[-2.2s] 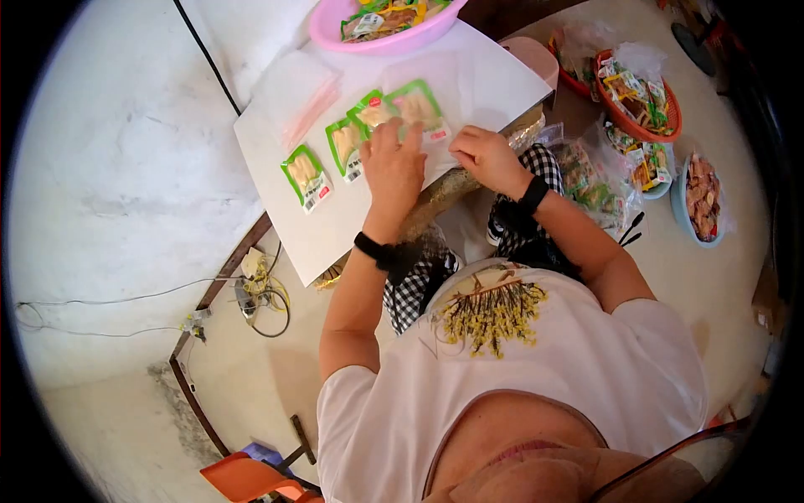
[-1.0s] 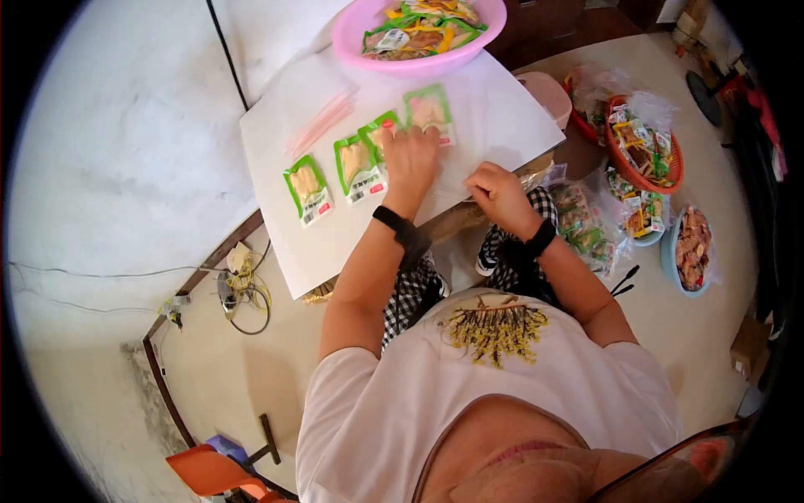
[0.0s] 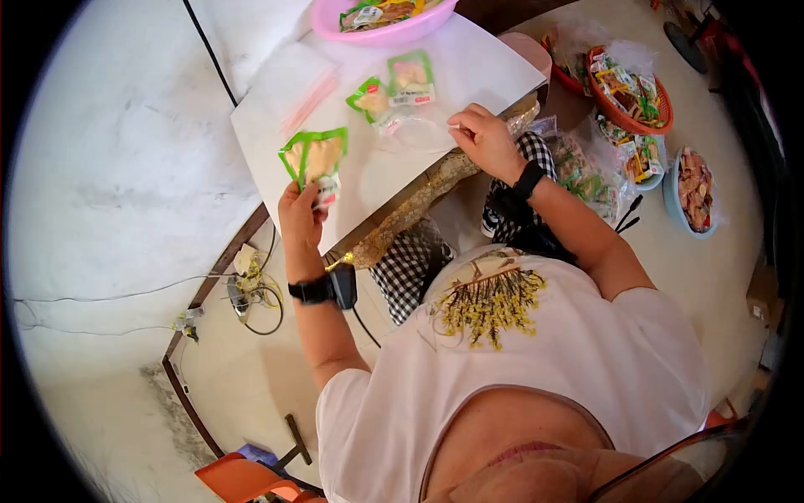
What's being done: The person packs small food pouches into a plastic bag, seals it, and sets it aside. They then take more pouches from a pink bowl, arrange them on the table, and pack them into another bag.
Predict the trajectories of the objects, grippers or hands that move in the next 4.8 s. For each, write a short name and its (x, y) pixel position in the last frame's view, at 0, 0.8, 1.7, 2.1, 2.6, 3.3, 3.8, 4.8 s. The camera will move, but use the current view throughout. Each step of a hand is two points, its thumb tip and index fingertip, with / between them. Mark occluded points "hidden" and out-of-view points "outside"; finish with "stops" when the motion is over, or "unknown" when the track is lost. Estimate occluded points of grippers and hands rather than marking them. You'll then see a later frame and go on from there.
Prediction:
clear zip bag: (417, 101) (431, 87) (426, 87) (423, 90) (425, 88) (431, 77) (429, 75) (416, 85)
green food pouch: (322, 163) (410, 73) (412, 62) (412, 62) (412, 62) (412, 62) (412, 62) hidden
green food pouch with red label: (372, 103) (372, 103) (372, 103) (361, 104) (388, 177) (413, 86) (409, 76) (401, 73)
left hand: (317, 183)/(319, 175) (432, 104)/(427, 93) (368, 123)/(361, 133) (354, 121)/(350, 125) (366, 182)/(372, 168) (405, 105)/(390, 92) (417, 104)/(411, 91) (402, 106)/(400, 96)
right hand: (454, 132)/(457, 128) (463, 134)/(463, 130) (465, 131)/(465, 127) (458, 134)/(460, 132) (453, 119)/(456, 117) (455, 128)/(452, 123) (453, 132)/(452, 128) (444, 138)/(442, 135)

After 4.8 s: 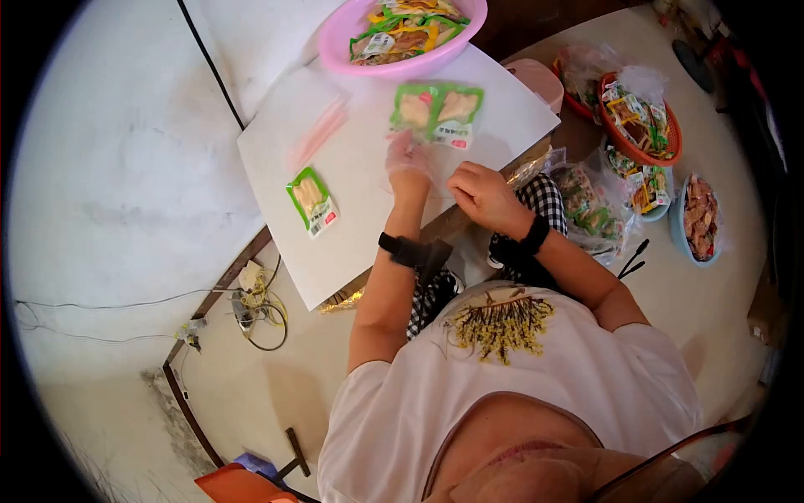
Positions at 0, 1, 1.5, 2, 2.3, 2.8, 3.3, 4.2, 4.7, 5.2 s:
clear zip bag: (430, 133) (389, 187) (386, 187) (389, 186) (394, 176) (402, 171) (408, 167) (400, 188) (362, 182) (349, 202)
green food pouch: (457, 116) (457, 116) (457, 116) (457, 116) (457, 116) (457, 116) (457, 116) (457, 116) (433, 148) (409, 182)
green food pouch with red label: (413, 111) (379, 148) (379, 148) (379, 148) (379, 148) (379, 148) (379, 148) (379, 148) hidden hidden
green food pouch: (312, 201) (312, 201) (306, 192) (341, 279) (392, 246) (412, 156) (415, 143) (405, 159) (383, 190) (361, 224)
left hand: (413, 146)/(411, 135) (332, 226)/(329, 226) (319, 203)/(302, 208) (340, 287)/(338, 272) (390, 257)/(394, 243) (404, 181)/(396, 162) (417, 186)/(409, 165) (361, 231)/(361, 227) (300, 203)/(299, 200) (282, 215)/(276, 220)
right hand: (456, 191)/(454, 188) (433, 221)/(433, 219) (434, 227)/(435, 224) (431, 221)/(430, 218) (434, 225)/(426, 220) (437, 226)/(432, 222) (440, 224)/(438, 219) (448, 215)/(446, 212) (401, 129)/(411, 119) (378, 126)/(395, 114)

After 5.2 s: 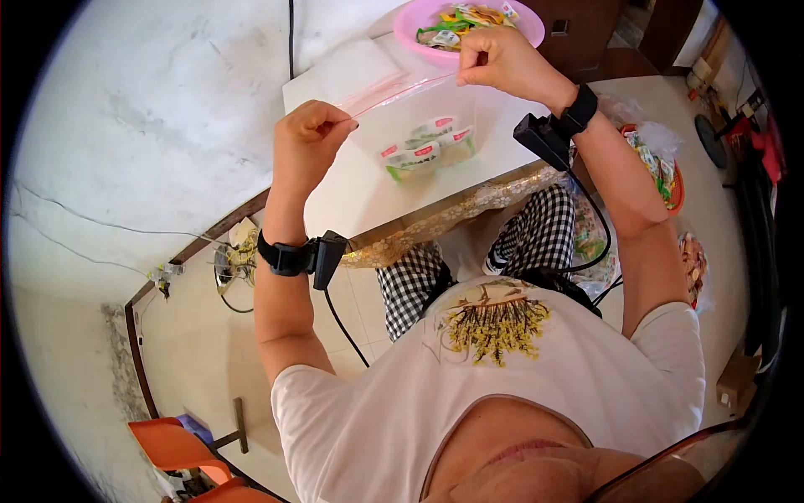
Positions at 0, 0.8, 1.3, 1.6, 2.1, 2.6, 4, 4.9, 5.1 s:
clear zip bag: (417, 128) (405, 132) (404, 135) (411, 146) (405, 140) (399, 140) (409, 145) (608, 187) (635, 196)
green food pouch: (457, 143) (444, 160) (443, 159) (444, 162) (445, 159) (446, 159) (449, 161) hidden hidden
green food pouch: (412, 161) (399, 173) (399, 175) (399, 179) (399, 176) (397, 175) (401, 174) hidden hidden
left hand: (350, 123)/(343, 125) (329, 117)/(334, 120) (338, 99)/(327, 86) (428, 98)/(419, 93) (369, 116)/(364, 115) (326, 126)/(327, 128) (335, 114)/(338, 118) unknown
right hand: (460, 78)/(477, 72) (445, 80)/(447, 85) (432, 85)/(437, 92) (432, 89)/(433, 93) (433, 86)/(436, 91) (437, 84)/(441, 87) (386, 106)/(393, 100) unknown

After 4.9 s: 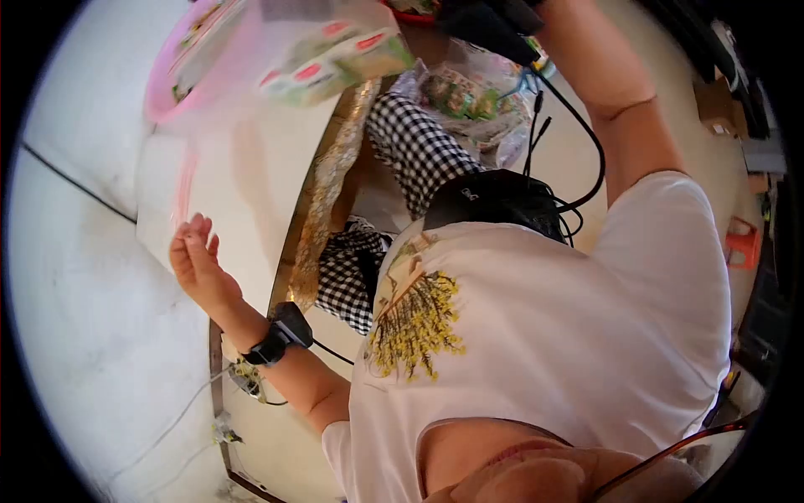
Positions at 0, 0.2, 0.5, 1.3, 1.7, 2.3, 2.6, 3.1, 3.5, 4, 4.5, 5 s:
clear zip bag: (415, 58) (460, 37) (488, 65) (462, 103) (462, 103) hidden hidden hidden hidden hidden hidden hidden
yellow food pouch: hidden hidden hidden hidden hidden (183, 77) (183, 77) (204, 65) (119, 82) (219, 208) (212, 216) (212, 216)

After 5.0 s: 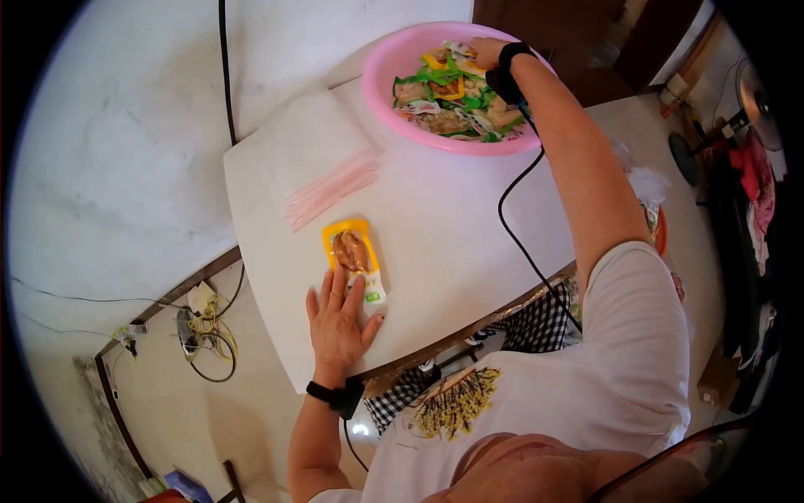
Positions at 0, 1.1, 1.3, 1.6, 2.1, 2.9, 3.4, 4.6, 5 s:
yellow food pouch: hidden hidden hidden hidden (501, 59) (448, 232) (458, 236) stops
yellow food pouch: hidden hidden hidden hidden hidden hidden hidden (498, 150) (486, 221)
right hand: (481, 61)/(476, 53) (424, 229)/(403, 229) (449, 145)/(427, 140) (465, 55)/(465, 41) (478, 43)/(481, 43) (489, 240)/(458, 241) (433, 55)/(426, 46) (533, 101)/(522, 103) (517, 222)/(497, 207)

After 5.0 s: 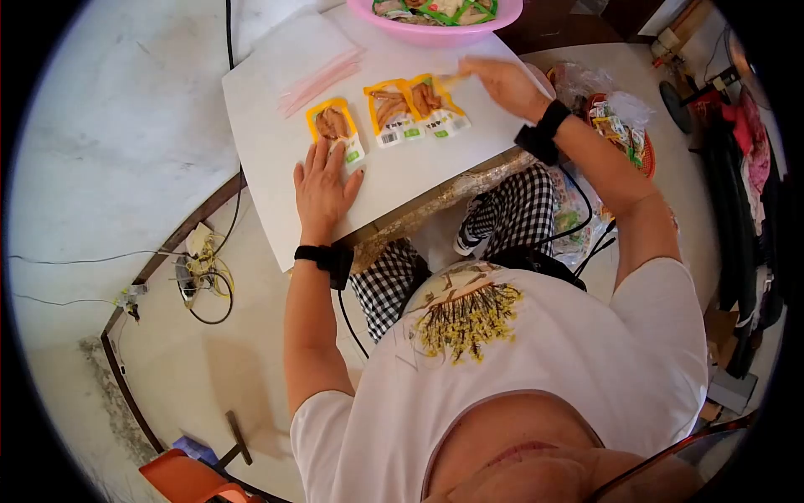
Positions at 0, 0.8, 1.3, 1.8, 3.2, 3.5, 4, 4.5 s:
yellow food pouch: (435, 106) (435, 106) (364, 137) (402, 169) (368, 124) (368, 124) (368, 124) (347, 127)
yellow food pouch: (452, 79) (460, 95) (390, 122) (420, 147) (423, 126) (424, 98) (392, 106) (382, 127)
right hand: (480, 79)/(460, 66) (454, 122)/(441, 92) (399, 168)/(373, 131) (448, 191)/(415, 157) (442, 125)/(424, 119) (423, 96)/(417, 91) (398, 144)/(381, 103) (348, 117)/(340, 97)

